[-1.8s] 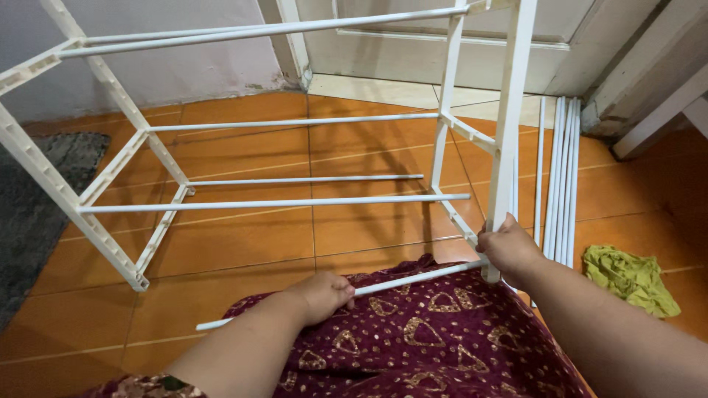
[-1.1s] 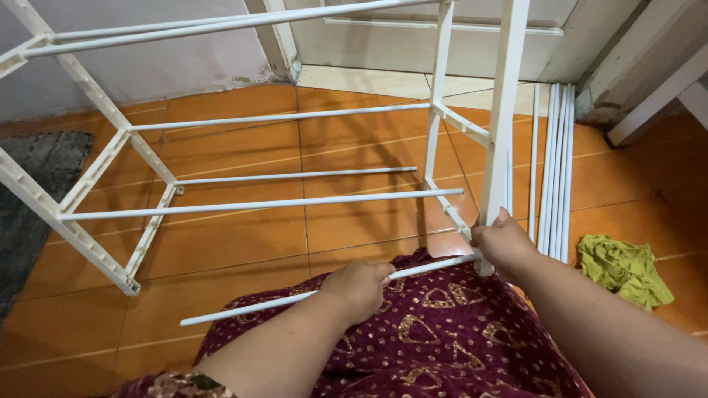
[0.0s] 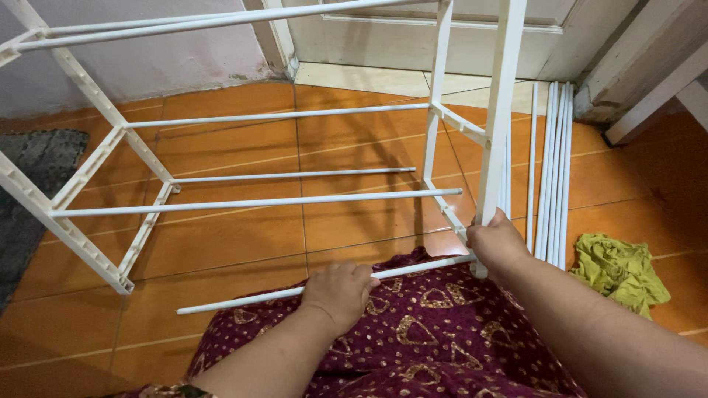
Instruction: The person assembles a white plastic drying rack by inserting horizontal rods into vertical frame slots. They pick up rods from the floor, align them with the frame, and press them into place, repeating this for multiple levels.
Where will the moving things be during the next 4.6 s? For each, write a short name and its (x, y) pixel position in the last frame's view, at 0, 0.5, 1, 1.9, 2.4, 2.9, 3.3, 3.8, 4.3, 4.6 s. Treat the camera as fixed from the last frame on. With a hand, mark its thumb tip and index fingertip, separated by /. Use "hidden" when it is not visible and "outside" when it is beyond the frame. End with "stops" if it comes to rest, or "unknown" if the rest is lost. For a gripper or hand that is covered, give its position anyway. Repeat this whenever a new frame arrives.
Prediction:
white plastic rack frame: (279, 133) (273, 134) (276, 135) (280, 132) (279, 132) (276, 133) (274, 131) (263, 127) (246, 136) (235, 141)
white rod: (330, 286) (330, 296) (332, 290) (336, 290) (326, 289) (306, 310) (299, 285) (303, 238) (289, 248) (282, 253)
left hand: (379, 281)/(366, 282) (381, 280)/(368, 307) (410, 281)/(399, 273) (413, 272)/(397, 281) (403, 280)/(388, 277) (367, 285)/(358, 315) (356, 266)/(343, 271) (345, 213)/(335, 215) (326, 224)/(322, 227) (315, 237)/(312, 234)
right hand: (470, 234)/(473, 224) (467, 235)/(469, 226) (469, 233)/(471, 224) (469, 237)/(471, 221) (466, 236)/(466, 222) (471, 240)/(472, 226) (466, 238)/(472, 223) (452, 236)/(458, 220) (431, 219)/(443, 206) (430, 224)/(446, 204)

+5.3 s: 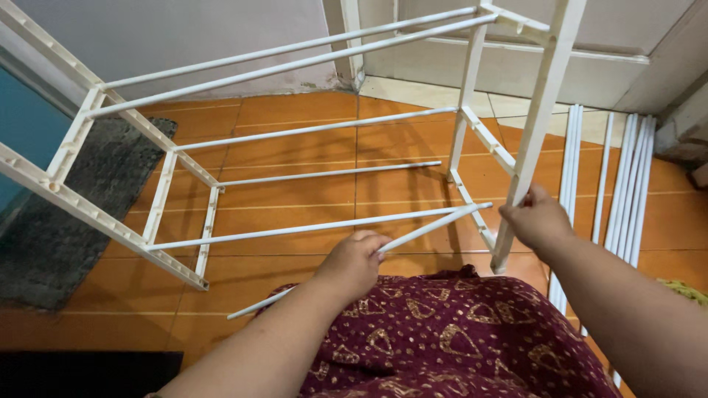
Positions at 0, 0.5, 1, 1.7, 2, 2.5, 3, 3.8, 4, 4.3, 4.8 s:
white plastic rack frame: (315, 138) (334, 144) (321, 139) (321, 139) (321, 139) (321, 139) (321, 139) (311, 146) (333, 145) (355, 156) (351, 164)
white rod: (354, 260) (353, 265) (449, 281) (468, 352) (508, 244) outside (633, 295) (487, 375) stops
white rod: (293, 64) (293, 64) (293, 64) (293, 64) (293, 64) (293, 64) (293, 64) (293, 64) (293, 64) (293, 64) (339, 120)
left hand: (383, 253)/(389, 244) (377, 260)/(386, 251) (422, 281)/(455, 263) (479, 341)/(456, 320) (487, 261)/(556, 239) (412, 295)/(420, 228) (299, 264)/(270, 222) (53, 183)/(10, 165) (102, 179)/(87, 171) (116, 193)/(92, 180) (154, 145)/(131, 112)
right hand: (499, 214)/(511, 208) (499, 253)/(517, 243) (493, 258)/(471, 298) (613, 394)/(576, 370) (613, 361)/(581, 332) (624, 329)/(623, 328) (639, 343)/(671, 338) (536, 171)/(543, 175) (569, 182)/(574, 182) (535, 220)/(548, 219) (324, 137)/(324, 112)

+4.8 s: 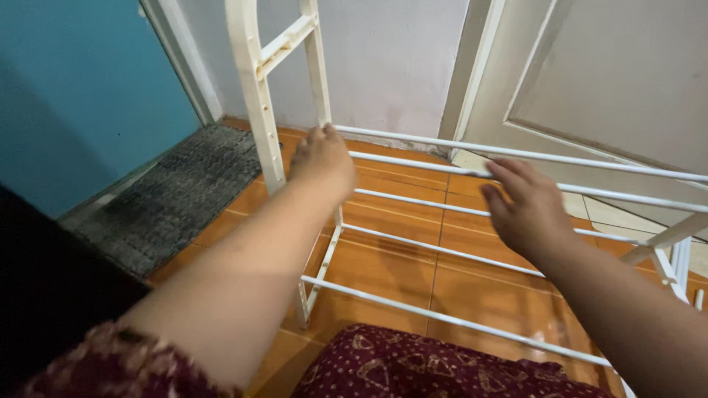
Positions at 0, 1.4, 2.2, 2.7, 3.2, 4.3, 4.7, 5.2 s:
white plastic rack frame: (476, 216) (426, 206) (412, 210) (424, 209) (425, 206) (427, 212) stops
white rod: (531, 182) (473, 174) (449, 188) (468, 204) (469, 193) (476, 192) (463, 201) (457, 201)
left hand: (342, 158)/(330, 129) (318, 153)/(307, 155) stops
right hand: (488, 189)/(491, 169) (383, 160)/(381, 162) (367, 170)/(362, 163) (393, 189)/(386, 178) (390, 172)/(386, 174) (388, 173)/(386, 170) (377, 176)/(383, 186) (373, 174)/(377, 176)

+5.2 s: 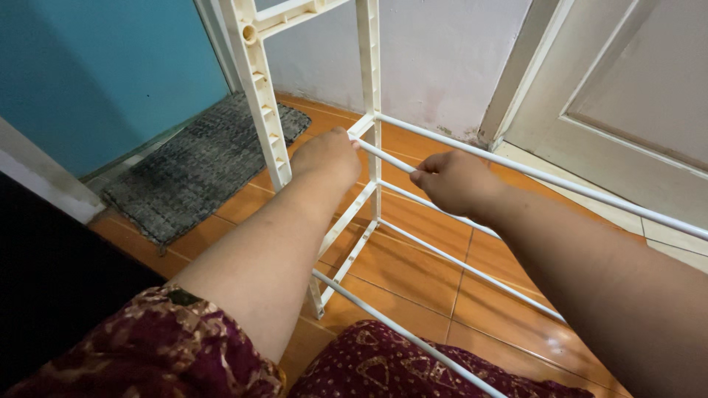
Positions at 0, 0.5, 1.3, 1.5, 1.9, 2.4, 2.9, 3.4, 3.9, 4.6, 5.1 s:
white plastic rack frame: (465, 221) (464, 220) (465, 228) (466, 231) (530, 255) (530, 255) (530, 255) (539, 252) (533, 251) (542, 254) (523, 214)
white rod: (509, 221) (506, 205) (492, 247) (522, 258) (530, 264) (556, 284) hidden hidden hidden outside outside
left hand: (353, 143)/(342, 147) (352, 143)/(341, 148) (361, 142)/(354, 147) (347, 138)/(339, 144) (402, 126)/(396, 117) (384, 97)/(396, 95) (695, 265)/(697, 252) outside outside outside (524, 353)/(526, 346)
right hand: (411, 174)/(415, 176) (413, 175)/(415, 163) (436, 181)/(421, 197) (469, 191)/(450, 206) (478, 183)/(459, 201) (617, 360)/(594, 368) outside outside outside outside outside

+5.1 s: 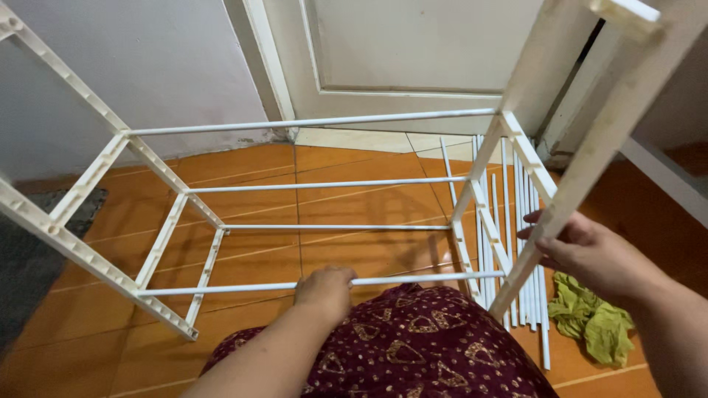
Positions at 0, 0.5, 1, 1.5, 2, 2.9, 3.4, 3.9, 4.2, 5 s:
white plastic rack frame: (326, 186) (332, 160) (335, 152) (342, 139) (391, 111) (349, 146) (368, 121) (349, 107) (311, 117) (272, 155)
left hand: (349, 285)/(354, 280) (362, 273)/(351, 241) (349, 277)/(327, 248) (357, 255)/(326, 229) (382, 252)/(356, 221) (340, 246)/(339, 223) (308, 225)/(311, 200) (258, 190)/(252, 155) (218, 191)/(212, 166) (282, 175)/(285, 179)
right hand: (541, 239)/(534, 229) (504, 174)/(505, 167) (506, 146)/(506, 142) (518, 114)/(519, 108) (476, 137)/(484, 131) (392, 114)/(443, 85) (442, 43)/(452, 44) (374, 17)/outside (359, 150)/(357, 85) (301, 201)/(293, 182)

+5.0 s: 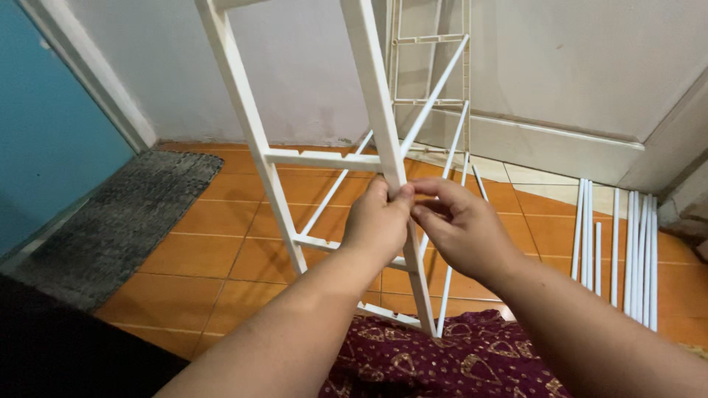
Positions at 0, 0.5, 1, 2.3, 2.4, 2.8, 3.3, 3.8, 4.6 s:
white plastic rack frame: (371, 160) (364, 144) (370, 139) (397, 149) (398, 149) (398, 150) (380, 147) (369, 153) (380, 159)
white rod: (454, 243) (454, 243) (463, 247) (494, 240) (495, 241) (507, 240) (536, 249) (537, 251) (531, 233)
left hand: (408, 184)/(404, 188) (376, 131)/(380, 130) (390, 107)/(391, 103) (490, 209)/(439, 194) (485, 224)/(425, 217) (535, 288)/(498, 266) (476, 269)/(458, 262) (455, 259)/(447, 264) (478, 245)/(470, 272)
right hand: (419, 212)/(412, 192) (457, 294)/(476, 297) (442, 300)/(427, 308) (478, 282)/(463, 294) (479, 280)/(464, 288) (463, 290)/(452, 304) (521, 281)/(514, 285) (525, 274)/(509, 272) (549, 273)/(517, 276)

